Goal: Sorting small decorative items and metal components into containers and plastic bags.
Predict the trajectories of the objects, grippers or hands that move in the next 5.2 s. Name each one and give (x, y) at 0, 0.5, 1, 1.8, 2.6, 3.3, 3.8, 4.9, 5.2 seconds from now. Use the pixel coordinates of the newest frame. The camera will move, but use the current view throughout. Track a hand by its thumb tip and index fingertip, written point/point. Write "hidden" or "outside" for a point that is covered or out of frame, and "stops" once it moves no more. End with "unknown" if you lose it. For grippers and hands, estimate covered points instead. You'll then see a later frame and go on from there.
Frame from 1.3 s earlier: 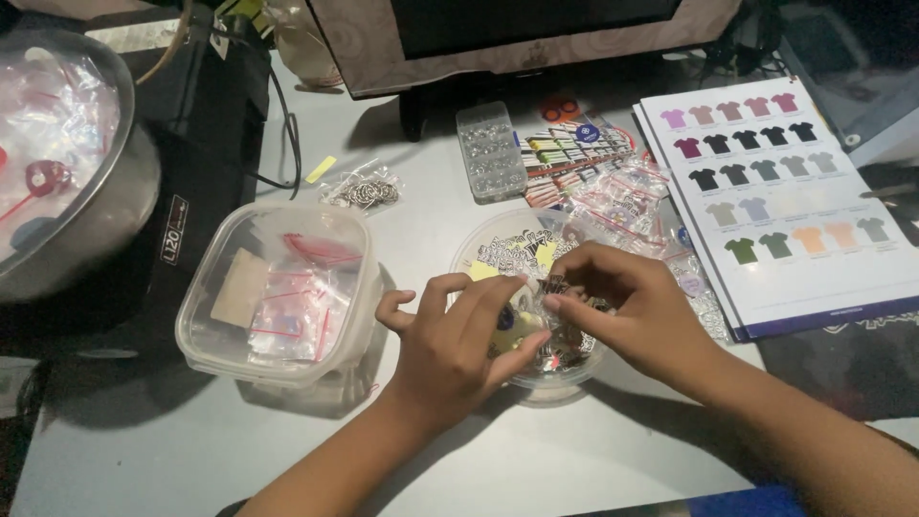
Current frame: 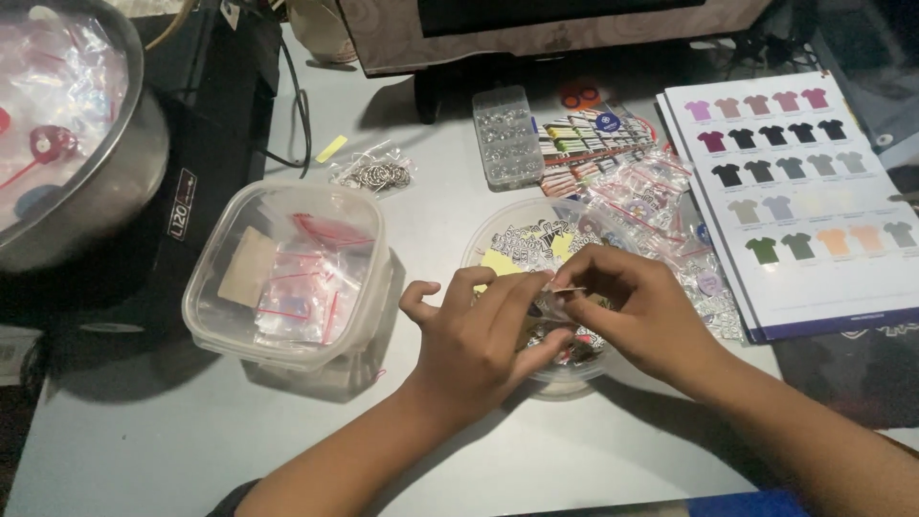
small clear zip bag with round blue label: (547, 307) (543, 300) (557, 311) (537, 304) (546, 302) (556, 283) (562, 277) (557, 290) (559, 292)
small black-and-white printed sticker: (567, 290) (571, 283) (585, 299) (549, 286) hidden hidden (533, 274) (530, 280) (532, 283)
left hand: (568, 320)/(539, 278) (563, 307)/(530, 269) (574, 320)/(557, 278) (570, 320)/(536, 257) (528, 291)/(536, 285) (523, 290)/(525, 268) (525, 293)/(522, 278) (534, 307)/(522, 294) (537, 309)/(527, 296)
right hand: (562, 301)/(556, 291) (565, 303)/(549, 279) (571, 314)/(554, 281) (561, 302)/(558, 296) (571, 296)/(561, 276) (576, 283)/(570, 270) (584, 274)/(583, 262) (571, 289)/(566, 279) (572, 289)/(575, 285)

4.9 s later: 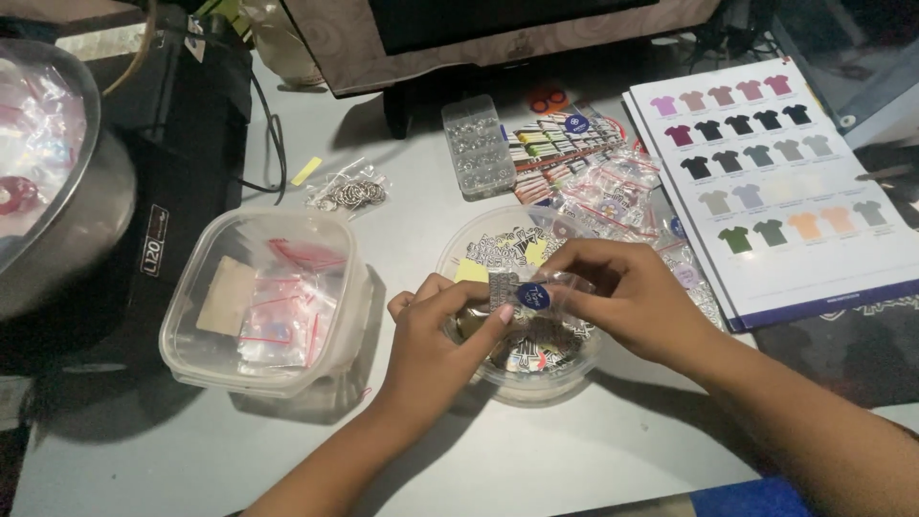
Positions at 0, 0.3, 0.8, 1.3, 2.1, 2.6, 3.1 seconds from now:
small clear zip bag with round blue label: (530, 296) (532, 298) (512, 279) (524, 277) (624, 192) hidden hidden
small black-and-white printed sticker: (503, 289) (504, 291) (475, 272) (489, 275) hidden hidden hidden
left hand: (508, 315)/(497, 302) (512, 317)/(502, 304) (483, 297)/(467, 294) (495, 304)/(475, 301) (482, 304)/(482, 293) (464, 331)/(463, 316) (239, 256)/(218, 254)
right hand: (541, 295)/(536, 284) (544, 294)/(546, 290) (584, 231)/(554, 246) (571, 246)/(561, 247) (650, 164)/(646, 133) (638, 209)/(661, 167) (572, 345)/(577, 355)

